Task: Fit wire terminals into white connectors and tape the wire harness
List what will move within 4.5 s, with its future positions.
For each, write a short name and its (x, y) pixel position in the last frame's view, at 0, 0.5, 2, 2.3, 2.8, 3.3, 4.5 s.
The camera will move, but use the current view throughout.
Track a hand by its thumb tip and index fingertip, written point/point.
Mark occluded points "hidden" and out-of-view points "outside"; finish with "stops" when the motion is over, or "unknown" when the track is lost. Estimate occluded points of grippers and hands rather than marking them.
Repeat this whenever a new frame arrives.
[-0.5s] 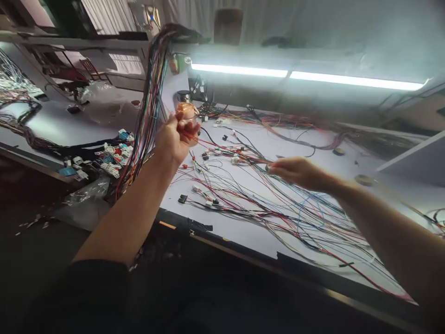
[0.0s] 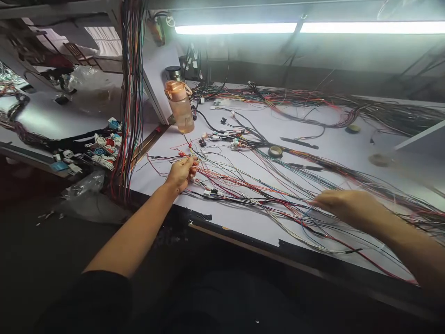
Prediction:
small white connector with wires: (194, 164) (189, 170) (190, 166) (191, 163) (191, 163) (173, 163) (199, 178)
loose red and multicolored wire bundle: (254, 197) (251, 201) (239, 200) (240, 198) (253, 199) (243, 203) (261, 188)
left hand: (221, 162)/(221, 164) (217, 173)/(215, 170) (213, 172)/(212, 167) (214, 170)/(213, 167) (216, 168)/(213, 166) (200, 168)/(202, 168) (221, 180)/(223, 181)
right hand: (339, 209)/(344, 213) (322, 199)/(322, 197) (219, 176)/(219, 185) (240, 169)/(238, 170) (237, 189)/(237, 189) (237, 198)/(238, 200) (226, 184)/(221, 181)

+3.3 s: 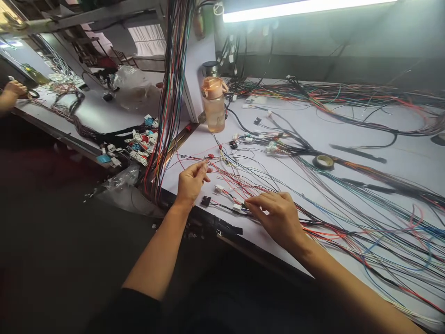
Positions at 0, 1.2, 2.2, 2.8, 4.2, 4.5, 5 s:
small white connector with wires: (207, 163) (235, 184) (240, 196) (241, 196) (260, 169) (259, 173) (257, 175)
loose red and multicolored wire bundle: (278, 215) (297, 207) stops
left hand: (233, 170)/(234, 170) (259, 189)/(260, 189) (264, 213)/(260, 202) (263, 212)/(259, 201) (281, 184)/(275, 178) (277, 184)/(273, 179) (274, 184)/(269, 180)
right hand: (273, 209)/(272, 210) (265, 194)/(258, 189) (285, 203)/(282, 208) (280, 206)/(277, 210) (304, 179)/(293, 181) (303, 162)/(296, 166) (298, 137)/(297, 143)

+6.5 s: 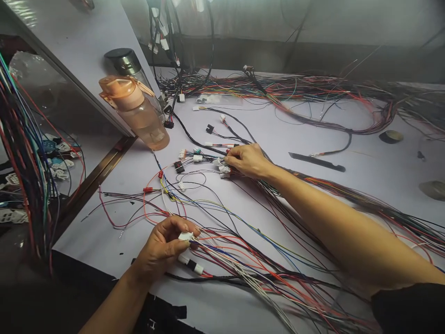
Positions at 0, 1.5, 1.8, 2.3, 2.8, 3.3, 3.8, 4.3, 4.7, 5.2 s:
small white connector with wires: (186, 238) (184, 241) (180, 249) (178, 253) (182, 252) (180, 256) (172, 254) (172, 253) (173, 247) (168, 237)
left hand: (212, 249)/(208, 239) (214, 254)/(210, 242) (215, 262)/(210, 247) (214, 269)/(208, 254) (217, 266)/(212, 254) (217, 272)/(212, 259) (208, 268)/(202, 256) (208, 266)/(203, 253) (209, 263)/(204, 248) (201, 249)/(202, 237)
right hand: (252, 163)/(256, 172) (245, 230)/(244, 224) (233, 258)/(230, 254) (225, 260)/(225, 259) (228, 262)/(227, 264) (228, 265)/(227, 268) (219, 263)/(216, 266) (219, 263)/(216, 265) (223, 276)/(226, 265) (248, 235)/(254, 241)

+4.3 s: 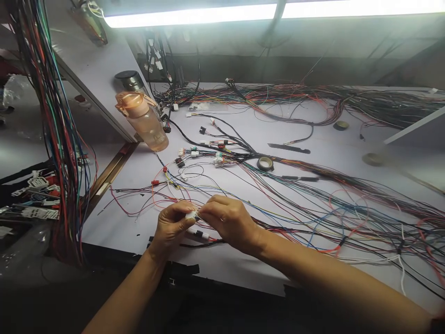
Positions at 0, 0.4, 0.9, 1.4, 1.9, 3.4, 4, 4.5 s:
small white connector with wires: (191, 216) (192, 212) (187, 208) (192, 213) (194, 213) (195, 213) (197, 212) (199, 213)
black-taped branched wire harness: (244, 156) (244, 156) (244, 156) (244, 156) (244, 156) (244, 156) (244, 156) (255, 154)
left hand: (218, 225)/(214, 217) (219, 222)/(214, 214) (212, 213)/(211, 208) (212, 211)/(211, 207) (214, 210)/(212, 207) (216, 211)/(213, 206) (217, 214)/(218, 201) (243, 166)/(244, 163)
right hand: (227, 218)/(224, 223) (230, 228)/(232, 225) (245, 199)/(251, 207) (240, 150)/(240, 150) (242, 149)/(242, 154) (246, 160)/(248, 164) stops

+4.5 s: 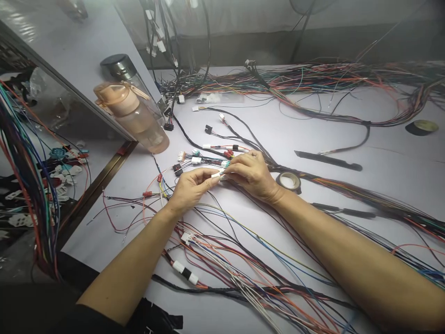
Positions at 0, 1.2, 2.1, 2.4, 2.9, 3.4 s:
small white connector with wires: (187, 238) (187, 238) (160, 265) (145, 311) (146, 327) (145, 320)
black-taped branched wire harness: (264, 168) (261, 172) (248, 177) stops
left hand: (246, 183)/(249, 177) (240, 178)/(240, 168) (204, 282)/(201, 271) (188, 333)/(181, 324) (189, 333)/outside (186, 326)/(177, 331)
right hand: (252, 177)/(251, 177) (254, 174)/(250, 171) outside outside outside (255, 286)/(253, 264)

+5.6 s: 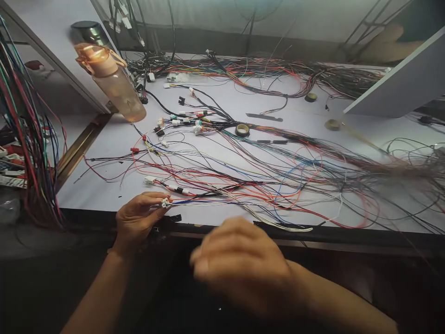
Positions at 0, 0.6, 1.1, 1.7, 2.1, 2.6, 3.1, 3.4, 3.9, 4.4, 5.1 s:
small white connector with wires: (166, 203) (163, 232) (159, 236) (163, 231) (165, 230) (175, 215) (175, 211) (172, 216) (178, 215) (189, 208) (191, 209)
black-taped branched wire harness: (224, 124) (224, 124) (224, 124) (224, 124) (224, 124) (224, 124) (224, 124) (224, 124) (224, 124) (224, 124) (230, 114)
loose red and multicolored wire bundle: (219, 187) (219, 187) (219, 187) (219, 187) (219, 187) (219, 187) (219, 189) (216, 193) (207, 212) (221, 206) (221, 206)
left hand: (194, 213)/(187, 209) (187, 240)/(188, 236) (189, 238)/(190, 233) (190, 237)/(190, 232) (190, 237)/(190, 232) (193, 228)/(192, 222) (199, 217)/(201, 215) (198, 217)/(201, 215) (201, 214)/(204, 213) (208, 210)/(212, 209) (207, 210)/(211, 208)
right hand: (246, 273)/(229, 258) (258, 221)/(254, 221) (263, 212)/(259, 206) (256, 200)/(258, 202) (260, 197)/(264, 205) (254, 208)/(253, 210) (260, 180)/(258, 164) (234, 182)/(233, 168) (227, 207)/(219, 202) (237, 149)/(231, 139) (241, 113)/(242, 112)

